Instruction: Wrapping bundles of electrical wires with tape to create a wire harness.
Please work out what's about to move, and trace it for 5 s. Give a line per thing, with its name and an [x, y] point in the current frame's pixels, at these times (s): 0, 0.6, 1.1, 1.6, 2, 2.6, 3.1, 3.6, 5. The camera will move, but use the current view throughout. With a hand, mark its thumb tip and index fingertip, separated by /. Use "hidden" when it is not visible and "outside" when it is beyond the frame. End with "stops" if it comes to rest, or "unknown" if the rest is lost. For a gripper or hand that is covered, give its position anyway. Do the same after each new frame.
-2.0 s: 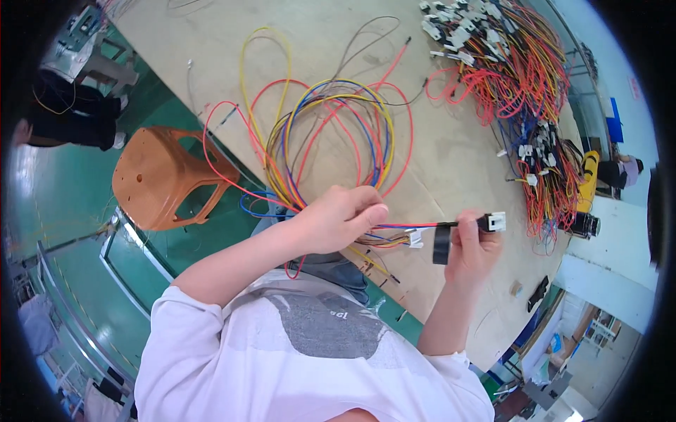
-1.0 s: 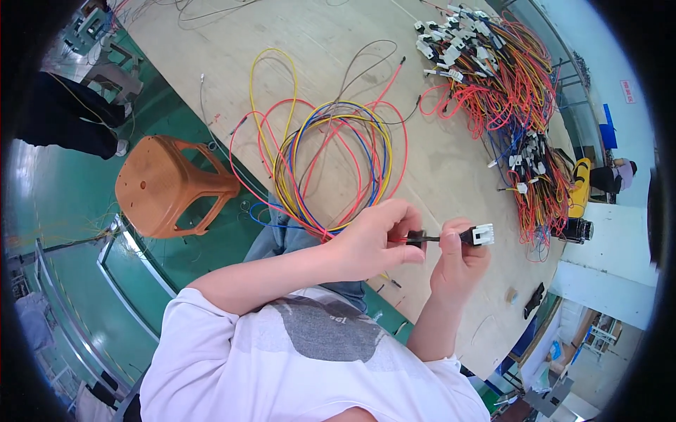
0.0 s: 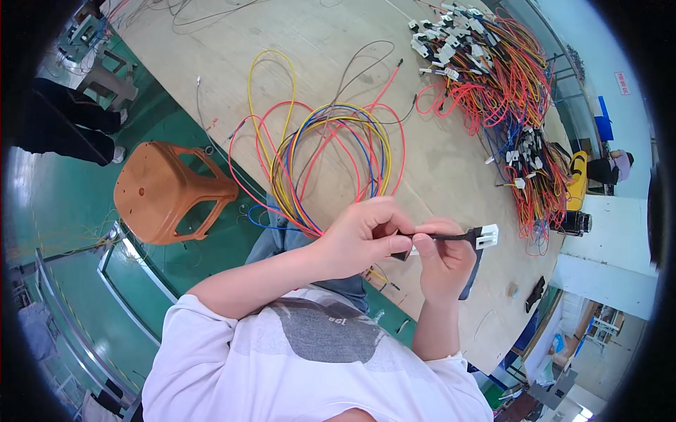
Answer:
coiled multicolored wire harness: [332, 174] [352, 175] [381, 178] [368, 178] [361, 173] [362, 172] [372, 177] [383, 185] [358, 183]
black tape roll: [401, 251] [375, 252] [386, 212] [384, 250] [384, 227] [385, 233] [383, 274] [383, 222] [405, 221]
left hand: [409, 250]/[407, 234] [386, 234]/[401, 215] [395, 222]/[400, 207] [392, 255]/[392, 248] [395, 258]/[395, 219] [393, 253]/[390, 213] [391, 283]/[401, 249] [392, 240]/[394, 219] [413, 237]/[418, 215]
right hand: [413, 241]/[421, 233] [433, 243]/[439, 245] [420, 255]/[429, 262] [429, 241]/[432, 246] [395, 245]/[402, 240] [411, 243]/[416, 246] [440, 228]/[433, 236] [441, 226]/[437, 229] [462, 217]/[460, 219]

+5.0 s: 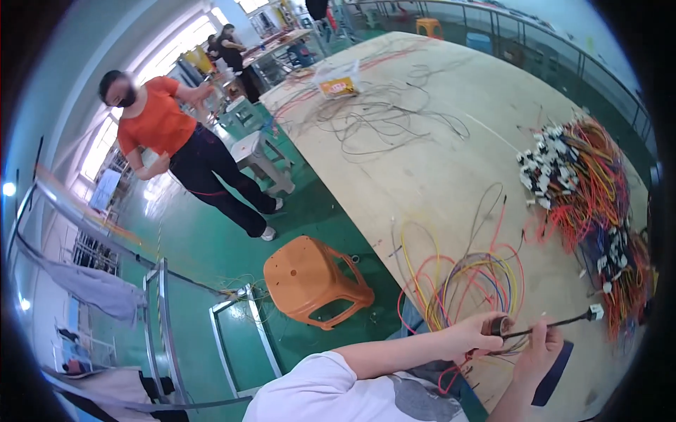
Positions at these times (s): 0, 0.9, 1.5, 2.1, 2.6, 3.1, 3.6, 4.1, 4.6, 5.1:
coiled multicolored wire harness: [472, 298] [468, 288] [477, 294] [485, 294] [458, 283] [451, 283] [466, 287] [443, 278] stops
black tape roll: [501, 327] [488, 319] [489, 348] [489, 367] [489, 381] [504, 364] [462, 318] [440, 327] [439, 322] [452, 327]
left hand: [504, 338]/[511, 323] [499, 334]/[500, 317] [489, 339]/[489, 336] [478, 342]/[475, 341] [474, 313]/[474, 303] [504, 341]/[508, 332] [448, 326]/[450, 319] [409, 300]/[430, 311] [415, 309]/[433, 311] [420, 331]/[428, 316]
right hand: [541, 321]/[540, 323] [564, 312]/[559, 316] [483, 348]/[501, 330] [478, 356]/[469, 361] [495, 375]/[487, 375] [506, 369]/[507, 359] [456, 330]/[460, 312] [435, 337]/[436, 324] [434, 336]/[432, 326] [445, 339]/[444, 328]

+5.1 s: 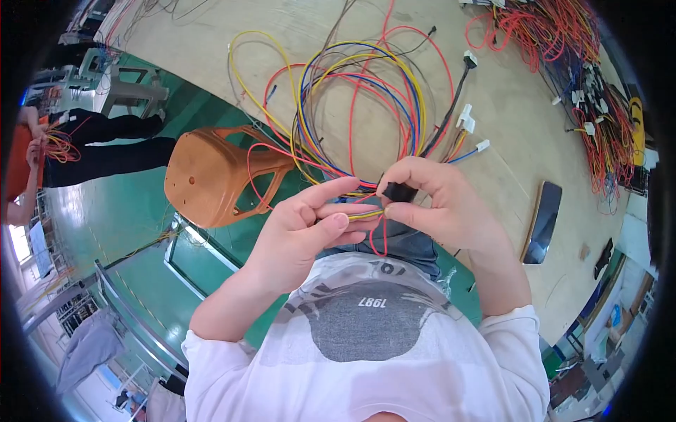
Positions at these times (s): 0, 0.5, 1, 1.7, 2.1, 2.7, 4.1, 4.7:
coiled multicolored wire harness: [359, 118] [361, 118] [363, 123] [364, 121] [343, 129] [352, 134] [369, 114] [355, 115]
black tape roll: [400, 191] [390, 208] [402, 250] [383, 238] [403, 241] [434, 245] [507, 157] [518, 169]
left hand: [348, 215]/[354, 179] [364, 223]/[368, 213] [381, 229]/[385, 226] [372, 224]/[368, 220] [401, 237]/[401, 224] [428, 255]/[440, 239] [320, 184]/[331, 165] [373, 202]/[369, 173]
right hand: [394, 213]/[387, 195] [388, 218]/[379, 203] [403, 229]/[393, 221] [396, 214]/[388, 218] [411, 200]/[411, 191] [457, 225]/[452, 217] [499, 155]/[506, 135] [429, 176]/[425, 167]

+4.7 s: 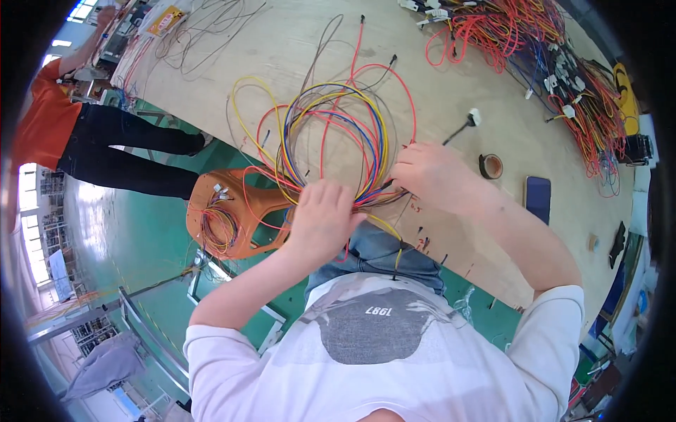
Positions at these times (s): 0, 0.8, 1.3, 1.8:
coiled multicolored wire harness: [333, 148] [314, 150] stops
left hand: [358, 220]/[350, 195] [353, 222]/[343, 205] [350, 223]/[336, 209] [348, 217]/[340, 200]
right hand: [404, 191]/[399, 183] [364, 217]/[353, 207] [365, 216]/[360, 208] [372, 220]/[368, 209]

